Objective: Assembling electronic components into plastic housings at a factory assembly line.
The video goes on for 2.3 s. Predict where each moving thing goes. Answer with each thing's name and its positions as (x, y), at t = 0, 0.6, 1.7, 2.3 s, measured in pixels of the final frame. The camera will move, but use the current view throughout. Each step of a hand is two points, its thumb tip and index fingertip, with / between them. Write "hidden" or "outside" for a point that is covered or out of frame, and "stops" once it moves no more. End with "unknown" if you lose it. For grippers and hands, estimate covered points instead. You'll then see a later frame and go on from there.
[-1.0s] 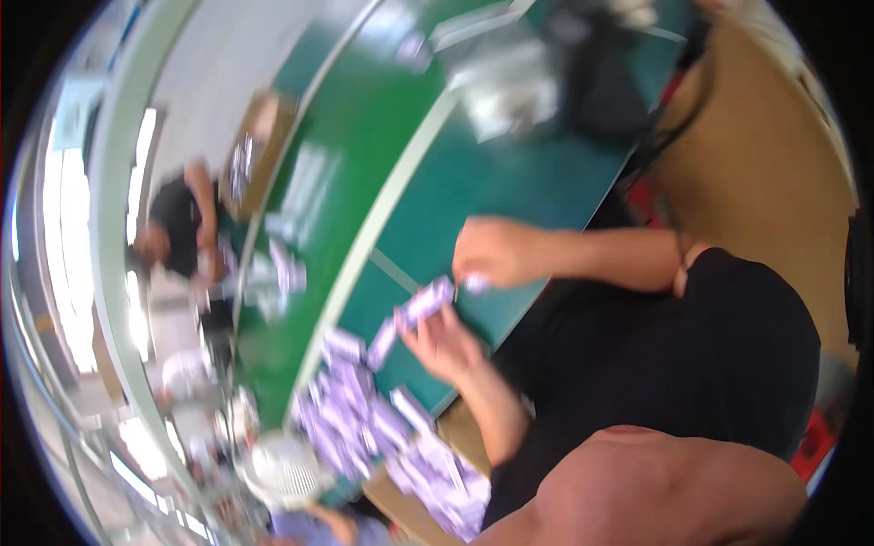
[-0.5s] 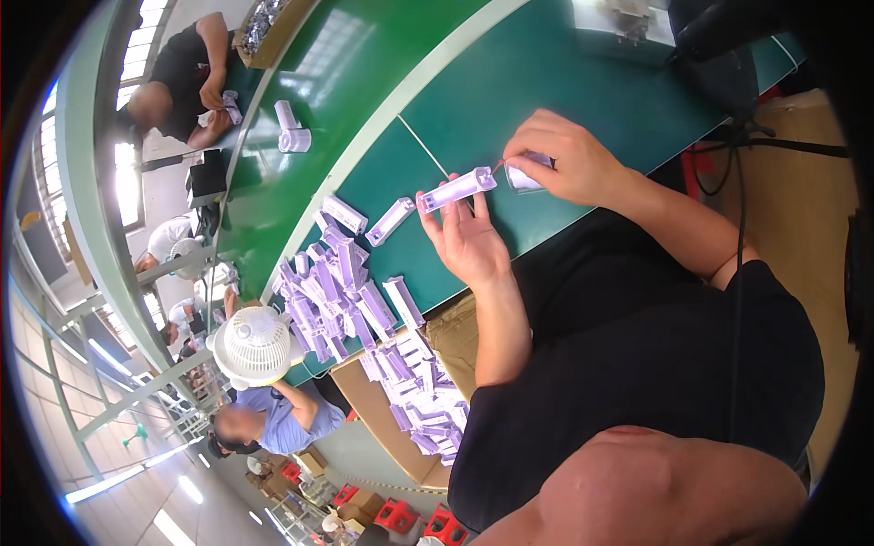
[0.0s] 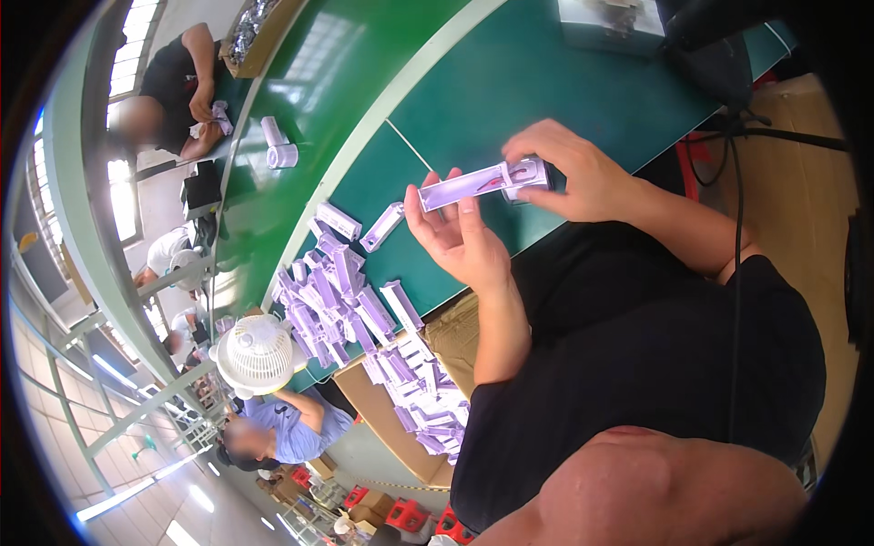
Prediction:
long lilac plastic housing: (467, 184) (504, 183) (521, 143) (525, 126)
left hand: (463, 199)/(408, 187) (513, 194)/(475, 164) (519, 168)/(513, 140) (520, 139)/(523, 124)
right hand: (527, 189)/(512, 156) (538, 203)/(515, 151) (541, 176)/(520, 125) (552, 156)/(534, 108)

